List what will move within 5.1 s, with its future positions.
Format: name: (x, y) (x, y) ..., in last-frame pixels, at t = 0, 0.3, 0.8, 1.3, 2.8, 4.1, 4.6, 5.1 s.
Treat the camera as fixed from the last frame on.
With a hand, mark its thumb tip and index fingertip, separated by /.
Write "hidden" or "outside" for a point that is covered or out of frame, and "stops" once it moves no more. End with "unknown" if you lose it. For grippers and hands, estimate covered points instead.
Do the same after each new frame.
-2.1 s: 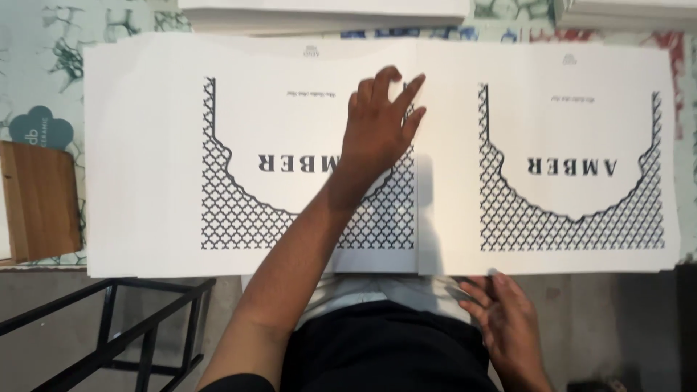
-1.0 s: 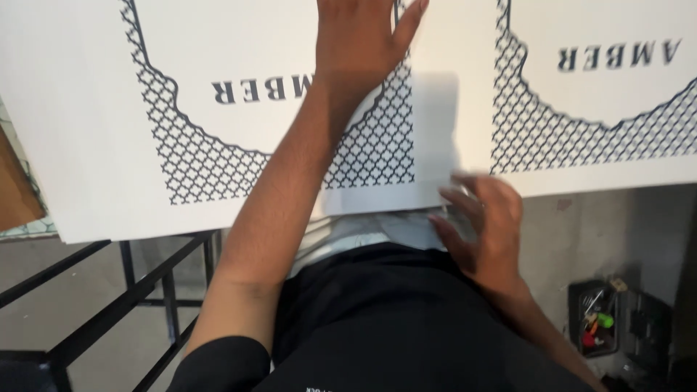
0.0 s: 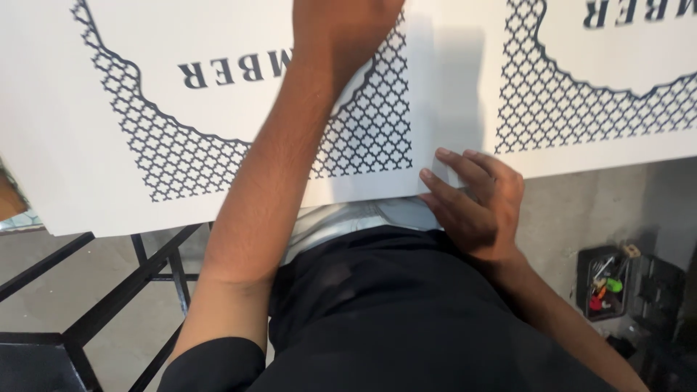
white AMBER printed sheet: (234, 65) (238, 55) (235, 61) (233, 75) (247, 81) hidden hidden hidden
white AMBER printed sheet: hidden hidden hidden hidden outside outside (221, 117) (220, 102)
right hand: (424, 195)/(426, 175) (429, 202)/(434, 183) (430, 204)/(436, 182) (431, 210)/(436, 188) (396, 92)/(410, 49) (415, 104)/(417, 78) (417, 115)/(428, 69) (408, 192)/(409, 172)

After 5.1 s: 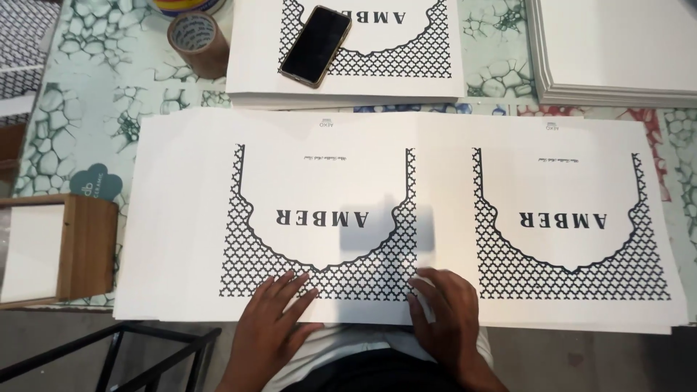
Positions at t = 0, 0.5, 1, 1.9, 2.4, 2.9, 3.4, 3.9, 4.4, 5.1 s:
left hand: (321, 327)/(313, 289) (429, 217)/(435, 185) (439, 166)/(435, 134) (431, 155)/(429, 132) (431, 171)/(425, 144) (433, 189)/(424, 157) (400, 160)/(397, 135) (404, 161)/(401, 142) (411, 162)/(408, 138) (394, 166)/(404, 152)
right hand: (411, 297)/(413, 280) (412, 287)/(413, 274) (412, 278)/(416, 266) (412, 279)/(415, 266) (412, 277)/(417, 266) (414, 307)/(404, 287) (406, 228)/(404, 188) (402, 190)/(414, 153) (398, 263)/(411, 225) (410, 165)/(432, 130)

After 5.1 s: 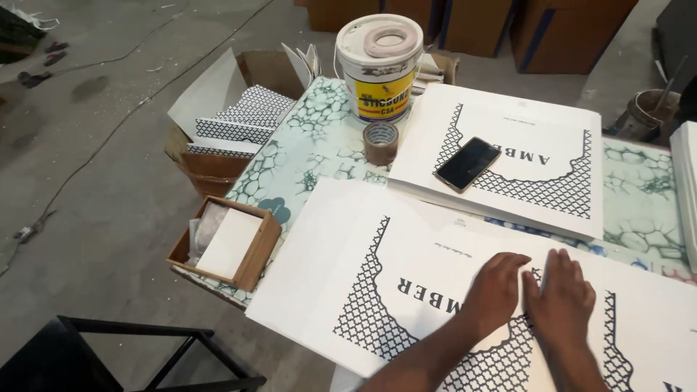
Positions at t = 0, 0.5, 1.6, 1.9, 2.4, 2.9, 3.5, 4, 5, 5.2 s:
left hand: (516, 269)/(528, 260) (520, 269)/(525, 261) (535, 283)/(539, 280) (538, 288)/(542, 285) (541, 290)/(546, 288) (539, 290)/(544, 288) (534, 288)/(538, 281) (516, 271)/(526, 255) (508, 261)/(508, 250) (512, 261)/(512, 251)
right hand: (525, 276)/(554, 251) (520, 266)/(551, 239) (502, 389)/(549, 362) (502, 388)/(549, 359) (508, 390)/(541, 360) (507, 390)/(544, 357) outside/(536, 363) (499, 390)/(506, 363) (512, 262)/(537, 239) (511, 293)/(542, 266)

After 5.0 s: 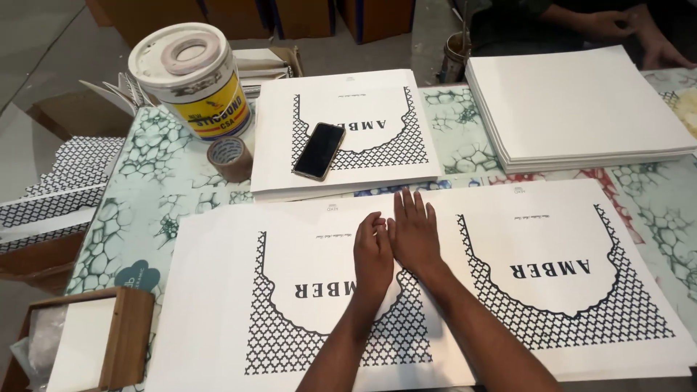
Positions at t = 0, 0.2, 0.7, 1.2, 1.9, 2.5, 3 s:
left hand: (379, 225)/(378, 215) (383, 224)/(382, 215) (382, 223)/(377, 207) (379, 224)/(363, 201) (380, 223)/(371, 206) (382, 225)/(382, 215) (380, 225)/(382, 216)
right hand: (389, 223)/(400, 195) (395, 250)/(408, 216) (406, 334)/(400, 300) (371, 362)/(358, 331) (394, 258)/(409, 222) (386, 226)/(406, 194) (386, 224)/(408, 194)

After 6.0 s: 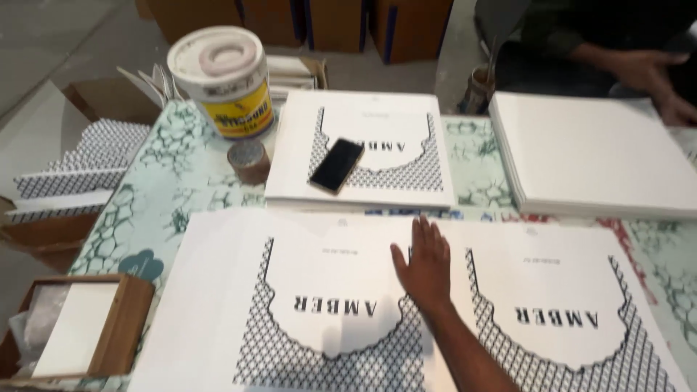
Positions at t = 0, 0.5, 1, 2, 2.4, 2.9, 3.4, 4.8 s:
white AMBER printed sheet: (311, 303) (311, 303) (311, 303) (305, 293) (305, 296) (306, 291) (308, 290) (311, 288)
right hand: (394, 248)/(418, 221) (388, 251)/(412, 223) (381, 259)/(404, 234) (415, 238)/(405, 233) (436, 238)/(422, 247) (414, 244)/(413, 243) (431, 233)/(429, 237) (414, 234)/(423, 216)

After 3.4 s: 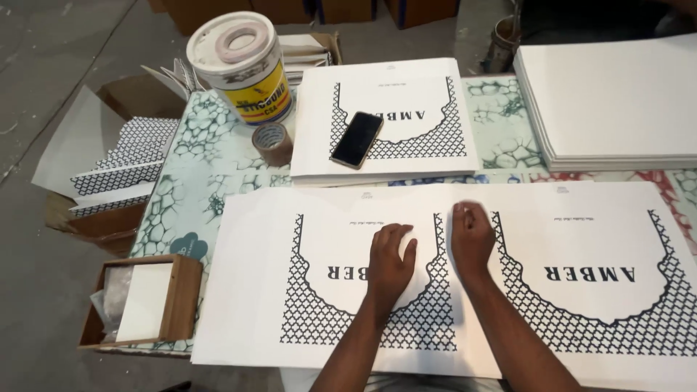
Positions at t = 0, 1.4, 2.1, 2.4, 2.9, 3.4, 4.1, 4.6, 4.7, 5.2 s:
right hand: (460, 207)/(458, 211) (443, 210)/(451, 191) (448, 212)/(446, 200) (449, 216)/(441, 209) (433, 223)/(427, 213) (425, 214)/(437, 190) (420, 216)/(439, 185) (416, 220)/(434, 185) (424, 209)/(444, 179) (418, 219)/(429, 188)

